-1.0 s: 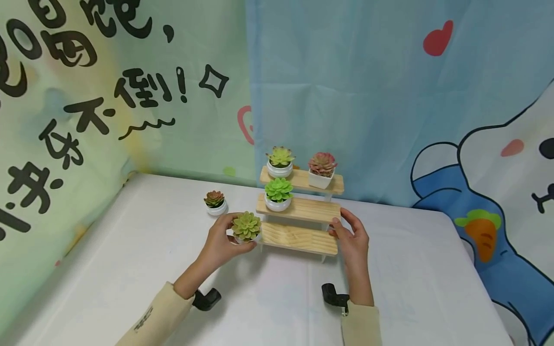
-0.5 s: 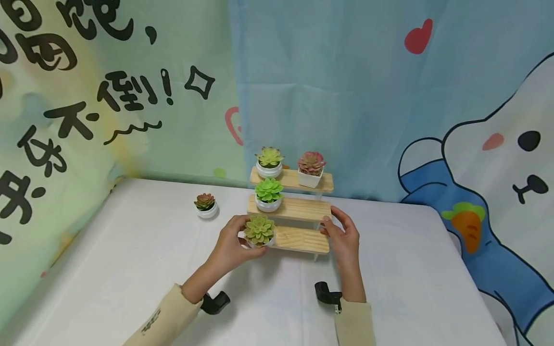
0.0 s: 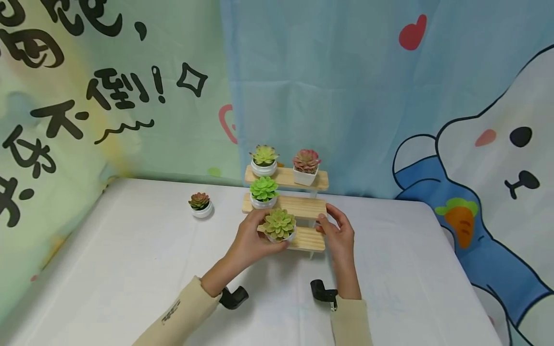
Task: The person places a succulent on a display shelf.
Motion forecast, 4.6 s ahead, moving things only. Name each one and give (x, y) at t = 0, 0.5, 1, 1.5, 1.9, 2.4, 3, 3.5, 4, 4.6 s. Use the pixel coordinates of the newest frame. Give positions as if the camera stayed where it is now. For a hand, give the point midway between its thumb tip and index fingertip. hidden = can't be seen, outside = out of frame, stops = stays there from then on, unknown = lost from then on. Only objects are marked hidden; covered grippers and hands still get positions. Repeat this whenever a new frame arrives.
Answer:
olive-green succulent in round white pot: (280, 227) (308, 216) (309, 203) stops
left hand: (301, 223) (327, 214) (330, 202) (328, 200) (328, 198) (329, 198) (320, 202) (300, 217) (264, 212) (219, 200)

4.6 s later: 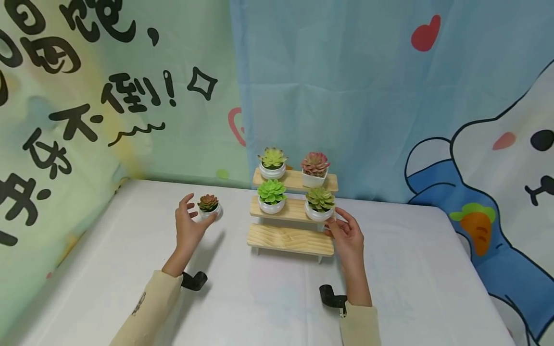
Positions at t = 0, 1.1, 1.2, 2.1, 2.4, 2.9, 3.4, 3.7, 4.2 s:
reddish-brown succulent in round white pot: (209, 207) (208, 206) (208, 206) (224, 215) (235, 224) (266, 233) (290, 234) stops
left hand: (227, 202) (233, 204) (233, 204) (248, 211) (260, 219) (290, 229) (313, 231) stops

